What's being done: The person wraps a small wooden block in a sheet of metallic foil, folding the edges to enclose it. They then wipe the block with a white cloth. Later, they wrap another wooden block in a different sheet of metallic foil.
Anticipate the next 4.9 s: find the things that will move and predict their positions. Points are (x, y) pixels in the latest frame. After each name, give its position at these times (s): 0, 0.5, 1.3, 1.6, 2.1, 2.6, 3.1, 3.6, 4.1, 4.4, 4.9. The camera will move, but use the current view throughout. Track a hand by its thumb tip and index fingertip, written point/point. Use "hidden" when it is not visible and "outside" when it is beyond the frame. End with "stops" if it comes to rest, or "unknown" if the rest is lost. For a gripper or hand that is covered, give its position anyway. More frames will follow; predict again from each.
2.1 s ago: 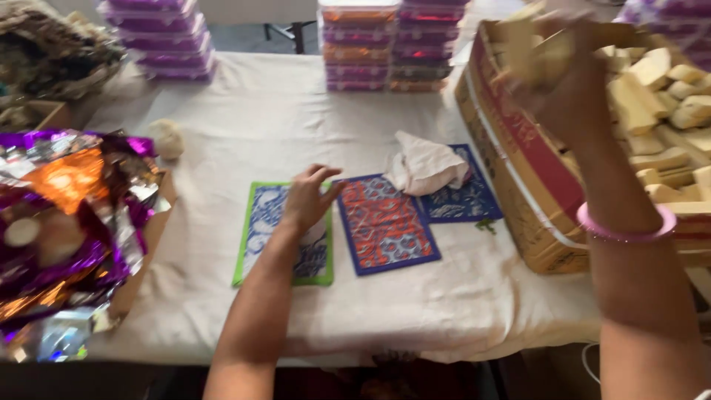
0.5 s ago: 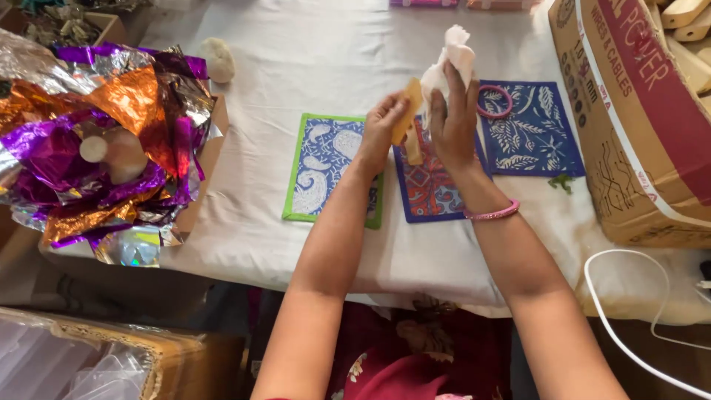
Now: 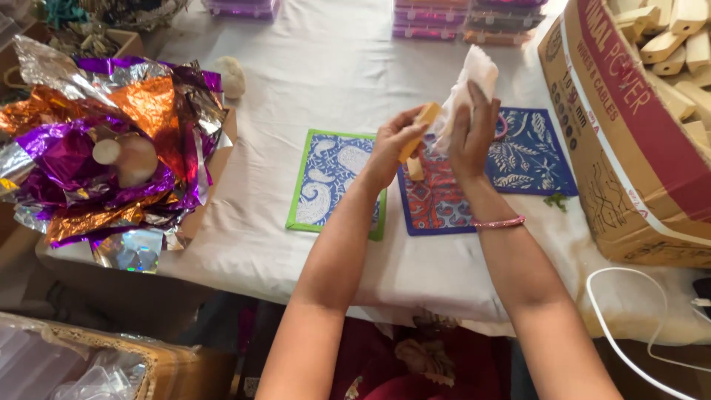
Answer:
white cloth: (472, 83) (466, 79) (399, 108) (442, 95) (417, 102) (412, 110) (426, 95) (427, 90) (423, 118) (412, 100) (420, 97)
yellowish wooden block: (419, 131) (428, 135) (405, 121) (396, 116) (405, 100) (406, 120) (408, 141) hidden hidden hidden (406, 137)
left hand: (423, 125)/(428, 109) (435, 122)/(431, 103) (403, 109)/(416, 97) (388, 100)/(395, 87) (399, 107)/(398, 92) (397, 108)/(408, 88) (402, 106)/(406, 83) (405, 113)/(409, 99) (398, 135)/(404, 117) (405, 118)/(420, 115) (406, 111)/(421, 104)
right hand: (459, 106)/(465, 85) (467, 102)/(467, 85) (392, 137)/(396, 119) (448, 101)/(452, 91) (409, 120)/(417, 101) (402, 126)/(407, 111) (436, 113)/(444, 95) (436, 107)/(442, 95) (432, 117)/(440, 115) (404, 129)/(407, 99) (427, 117)/(440, 84)

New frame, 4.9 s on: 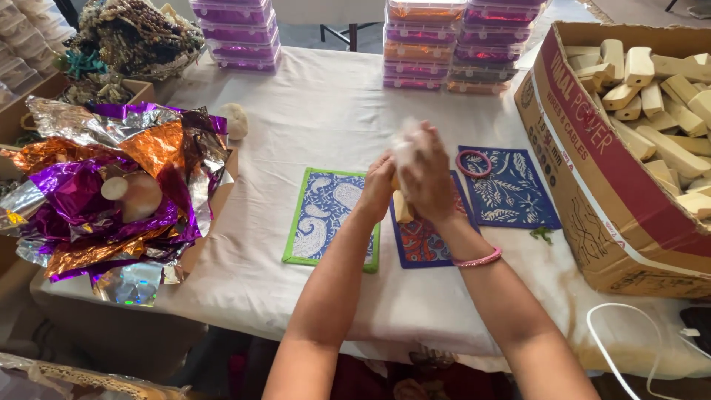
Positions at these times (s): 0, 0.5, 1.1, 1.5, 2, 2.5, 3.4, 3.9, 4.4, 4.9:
white cloth: (405, 144) (390, 184) (415, 149) (434, 148) (421, 164) (388, 164) (445, 146) (408, 172) (387, 166) (367, 168)
yellowish wooden block: (396, 178) (363, 154) (398, 166) (410, 176) (402, 170) (407, 177) (416, 189) (393, 151) (405, 170) (417, 188)
pale wooden block: (401, 206) (402, 214) (410, 203) (415, 195) hidden hidden hidden hidden hidden hidden
left hand: (395, 154)/(408, 148) (356, 147)/(349, 133) (397, 156)/(396, 143) (414, 165)/(412, 154) (405, 158)/(405, 140) (386, 158)/(404, 147) (421, 168)/(429, 156) (385, 150)/(377, 132) (401, 158)/(408, 149) (397, 158)/(407, 149)
right hand: (413, 160)/(423, 132) (387, 179)/(403, 164) (412, 161)/(418, 138) (428, 152)/(430, 143) (407, 169)/(414, 145) (382, 179)/(377, 149) (442, 144)/(443, 133) (400, 167)/(410, 153) (383, 177)/(380, 158) (378, 179)/(391, 146)

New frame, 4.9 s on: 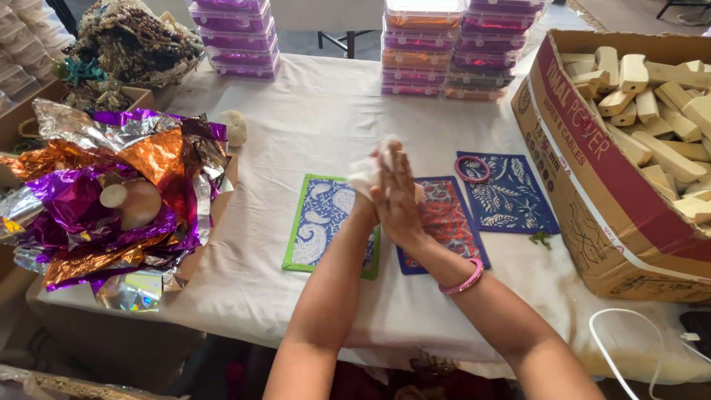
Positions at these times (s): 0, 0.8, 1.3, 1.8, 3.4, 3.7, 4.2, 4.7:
white cloth: (368, 173) (402, 159) (390, 176) (402, 185) (366, 188) (433, 147) (418, 151) (388, 155)
yellowish wooden block: (418, 193) hidden hidden (387, 163) hidden (408, 203) (407, 201) (407, 194)
left hand: (398, 164)/(408, 155) (376, 154)/(372, 148) (376, 152)/(391, 149) (401, 166)/(390, 146) (380, 163)/(394, 155) (412, 178)/(423, 168) (411, 175)/(420, 164) (393, 161)/(409, 152)
right hand: (379, 184)/(392, 151) (391, 172)/(412, 157) (387, 179)/(394, 145) (400, 184)/(405, 149) (376, 178)/(385, 149) (430, 153)/(436, 135) (426, 150)/(429, 134) (385, 174)/(395, 149)

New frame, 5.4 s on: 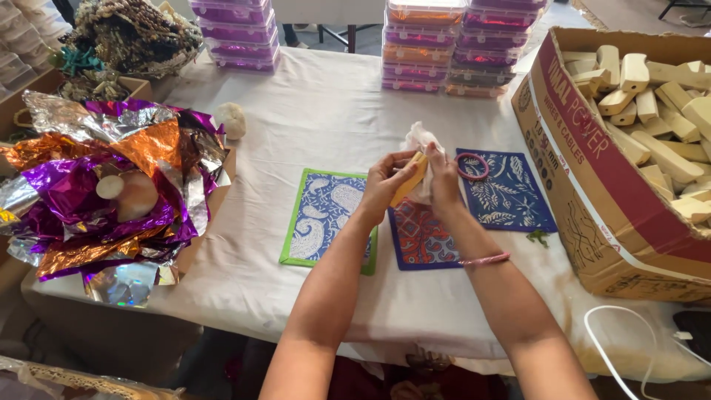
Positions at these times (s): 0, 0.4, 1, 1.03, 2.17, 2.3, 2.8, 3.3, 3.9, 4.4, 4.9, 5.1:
white cloth: (423, 150) (433, 138) (410, 156) (411, 153) (442, 131) (439, 141) (427, 164) (410, 161) (415, 156) (386, 164) (446, 158) (437, 142)
yellowish wooden block: (409, 179) (409, 188) (394, 174) (390, 168) (416, 189) (410, 175) (394, 167) (401, 184) (404, 182) (413, 170) (423, 158) (415, 161)
pale wooden block: hidden hidden hidden hidden hidden hidden hidden (397, 177) (400, 175) (415, 165) (432, 153) hidden
left hand: (413, 164)/(414, 153) (419, 169)/(423, 160) (405, 187)/(393, 158) (401, 178)/(387, 150) (420, 170)/(429, 153) (407, 161)/(410, 139) (402, 180)/(383, 146) (403, 197)/(379, 138) (407, 196)/(400, 162) (398, 159)/(407, 149) (420, 171)/(419, 154) (418, 170)/(415, 152)
right hand: (427, 145)/(417, 146) (427, 146)/(434, 149) (407, 162)/(416, 163) (405, 162)/(415, 161) (443, 143)/(444, 128) (428, 148)/(421, 142) (424, 166)/(425, 157) (414, 162)/(419, 160) (419, 161)/(426, 164) (394, 169)/(395, 148) (444, 154)/(427, 148) (432, 152)/(442, 140)

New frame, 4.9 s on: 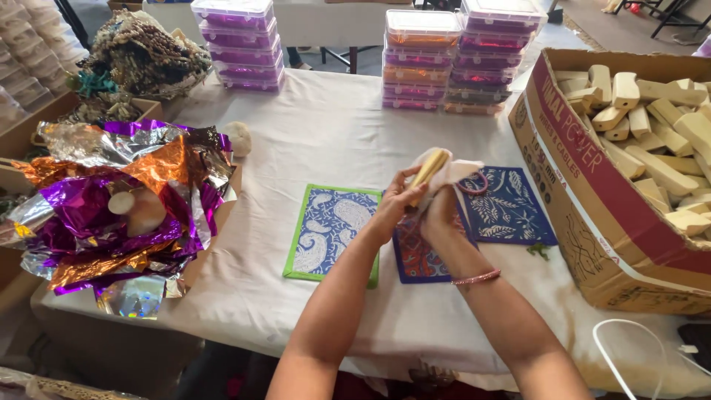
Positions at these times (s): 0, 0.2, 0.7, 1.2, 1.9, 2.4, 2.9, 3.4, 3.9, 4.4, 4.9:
white cloth: (448, 173) (439, 158) (383, 169) (390, 168) (387, 167) (413, 166) (421, 156) (412, 193) (413, 175) (419, 184) (404, 187)
yellowish wooden block: (425, 173) (417, 176) hidden hidden (390, 152) (398, 159) (407, 167) (404, 179) (401, 189) (398, 199) (397, 201)
left hand: (423, 187)/(421, 169) (421, 186)/(418, 168) (403, 179)/(412, 173) (397, 179)/(407, 164) (379, 166)/(400, 157) (417, 186)/(417, 179) (407, 176)/(403, 157) (400, 196)/(405, 175) (406, 212)/(394, 155) stops
right hand: (446, 170)/(430, 164) (434, 168)/(444, 156) (392, 183)/(392, 163) (399, 180)/(411, 152) (393, 183)/(394, 156) (419, 170)/(419, 161) (425, 164)/(404, 163) (416, 203)/(413, 183) (404, 184)/(418, 165) (408, 184)/(418, 160) (402, 191)/(405, 176)

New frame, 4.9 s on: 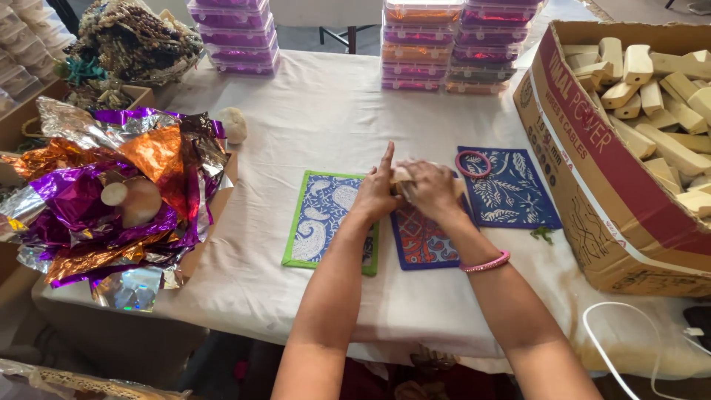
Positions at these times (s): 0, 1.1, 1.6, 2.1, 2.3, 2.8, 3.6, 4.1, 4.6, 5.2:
white cloth: (404, 173) (440, 149) (415, 163) (420, 162) (429, 163) (425, 144) (438, 144) (407, 160) (424, 144) (421, 149)
yellowish wooden block: (397, 189) (424, 189) (417, 186) (410, 183) (407, 182) (406, 192) (419, 181) (386, 158) (406, 202) hidden
left hand: (406, 201)/(390, 139) (421, 173)/(431, 175) (404, 172)/(420, 161) (410, 195)/(407, 167) (415, 191)/(404, 157) (408, 168)/(420, 161) (419, 189)/(416, 158) (401, 169)/(384, 145) (403, 171)/(415, 166) (411, 189)/(411, 171)
right hand: (402, 178)/(405, 162) (447, 151)/(447, 140) (396, 184)/(397, 157) (425, 159)/(427, 156) (421, 162)/(427, 168) (410, 165)/(414, 139) (438, 148)/(435, 142) (411, 163)/(412, 163) (426, 158)/(433, 134) (427, 156)/(427, 159)

